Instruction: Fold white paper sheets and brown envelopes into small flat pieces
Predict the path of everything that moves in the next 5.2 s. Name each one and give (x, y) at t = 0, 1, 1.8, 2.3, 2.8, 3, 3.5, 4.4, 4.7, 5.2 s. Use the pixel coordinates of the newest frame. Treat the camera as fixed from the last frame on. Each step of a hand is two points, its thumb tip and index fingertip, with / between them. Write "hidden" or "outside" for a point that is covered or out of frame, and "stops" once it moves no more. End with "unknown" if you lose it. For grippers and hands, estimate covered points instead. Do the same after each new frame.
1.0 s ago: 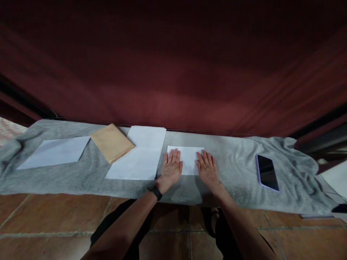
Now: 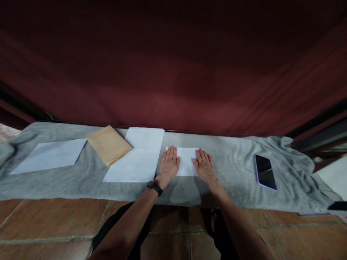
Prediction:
folded white paper sheet: (184, 161) (190, 149) (192, 165) (192, 166) (193, 163) (193, 159) (192, 161) stops
left hand: (178, 159)/(176, 149) (191, 169)/(193, 156) (178, 179)/(193, 178) (182, 179)/(189, 179) (181, 167)/(183, 168) (181, 164)/(182, 166) (179, 163)/(180, 159) (179, 162)/(180, 155) (190, 166)/(191, 157) (186, 165)/(183, 154)
right hand: (195, 161)/(197, 152) (203, 162)/(202, 160) (200, 160)/(194, 157) (200, 160)/(199, 152) (206, 178)/(200, 171) (204, 168)/(200, 167) (204, 166)/(204, 171) (189, 170)/(189, 159) (192, 171)/(190, 159) (199, 169)/(200, 158)

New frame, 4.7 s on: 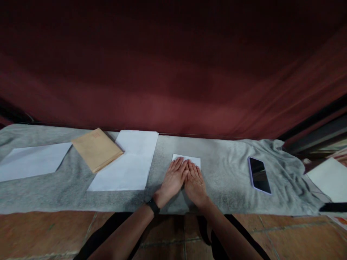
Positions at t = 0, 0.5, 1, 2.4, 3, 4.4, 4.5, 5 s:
folded white paper sheet: (186, 165) (186, 167) (187, 166) (188, 166) (183, 166) (180, 168) stops
left hand: (185, 171)/(186, 161) (180, 170)/(178, 158) (177, 169)/(174, 157) (178, 165)/(176, 156) (174, 166)/(173, 151) (176, 173)/(172, 160) (176, 173)/(171, 160) (183, 180)/(183, 167)
right hand: (186, 176)/(184, 163) (194, 174)/(195, 163) (200, 173)/(203, 162) (188, 175)/(187, 165) (196, 167)/(196, 166) (187, 173)/(190, 162) (189, 174)/(191, 162) (195, 174)/(194, 162)

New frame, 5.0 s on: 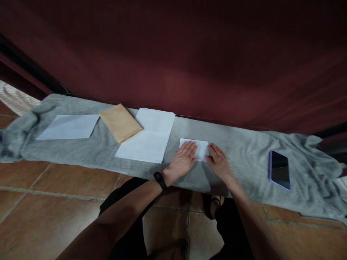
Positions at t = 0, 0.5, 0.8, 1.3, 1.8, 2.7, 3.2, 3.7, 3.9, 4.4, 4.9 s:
left hand: (197, 161)/(198, 149) (205, 176)/(207, 162) (205, 174)/(206, 161) (193, 161)/(193, 148) (197, 158)/(196, 148) (207, 154)/(209, 145) (208, 160)/(210, 149) (206, 169)/(209, 158) (201, 168)/(204, 157) (191, 161)/(191, 148) (184, 153)/(184, 142)
right hand: (208, 157)/(209, 146) (198, 159)/(196, 149) (201, 157)/(200, 146) (204, 158)/(205, 147) (208, 158)/(206, 148) (214, 153)/(207, 145) (215, 154)/(207, 147) (204, 153)/(201, 147) (200, 158)/(198, 148) (203, 159)/(204, 148) (209, 158)/(209, 148)

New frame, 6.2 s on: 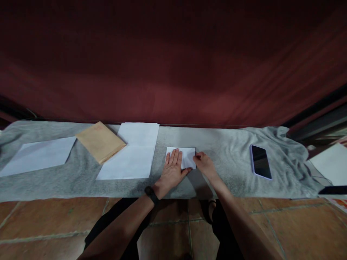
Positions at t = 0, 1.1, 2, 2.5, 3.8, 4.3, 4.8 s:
left hand: (189, 169)/(181, 153) (168, 155)/(166, 146) (185, 162)/(181, 151) (179, 163)/(173, 150) (173, 166)/(171, 154) (181, 170)/(184, 156) (176, 160)/(175, 149)
right hand: (195, 157)/(194, 157) (195, 157)/(194, 149) (182, 166)/(179, 154) (189, 162)/(192, 152) (190, 166)/(192, 155) (183, 165)/(183, 154) (182, 164)/(184, 153)

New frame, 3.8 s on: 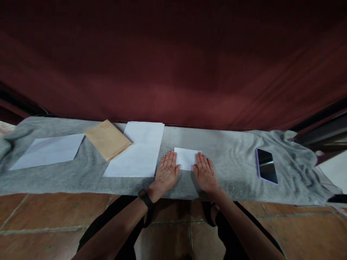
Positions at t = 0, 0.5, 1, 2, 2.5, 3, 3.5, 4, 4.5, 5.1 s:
left hand: (178, 166)/(176, 154) (186, 170)/(188, 157) (181, 161)/(180, 149) (182, 168)/(183, 155) (182, 175)/(181, 160) (181, 168)/(182, 156) (183, 166)/(185, 153) (181, 163)/(178, 151) (185, 168)/(189, 154) (180, 166)/(179, 153)
right hand: (195, 167)/(197, 156) (188, 166)/(188, 154) (187, 165)/(189, 154) (191, 166)/(191, 154) (190, 172)/(193, 158) (197, 167)/(198, 156) (188, 166)/(188, 154) (195, 165)/(198, 153) (184, 168)/(185, 155) (197, 168)/(198, 156)

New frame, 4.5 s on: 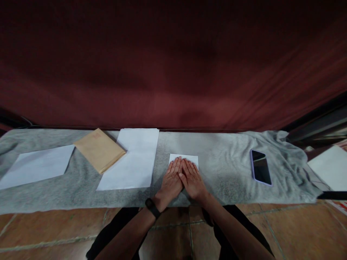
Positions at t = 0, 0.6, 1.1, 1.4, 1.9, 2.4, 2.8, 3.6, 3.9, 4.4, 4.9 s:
brown envelope: (100, 150) (100, 150) (100, 150) (100, 150) (100, 150) (100, 150) (100, 150) (99, 148) (102, 150) (101, 150) (121, 151)
stack of brown envelopes: (100, 152) (100, 152) (100, 152) (100, 152) (100, 152) (100, 152) (100, 152) (98, 152) (99, 155) (100, 160) (98, 165)
left hand: (182, 175)/(185, 161) (176, 174)/(174, 160) (179, 175)/(181, 161) (181, 172)/(183, 160) (179, 169)/(174, 157) (179, 171)/(180, 159) (177, 173)/(175, 161) (115, 162)/(116, 162) (121, 165)/(120, 166) (111, 164)/(91, 164) unknown
right hand: (180, 176)/(181, 162) (193, 174)/(194, 161) (192, 171)/(191, 160) (183, 172)/(183, 161) (190, 170)/(193, 159) (182, 172)/(182, 161) (183, 173)/(184, 161) stops

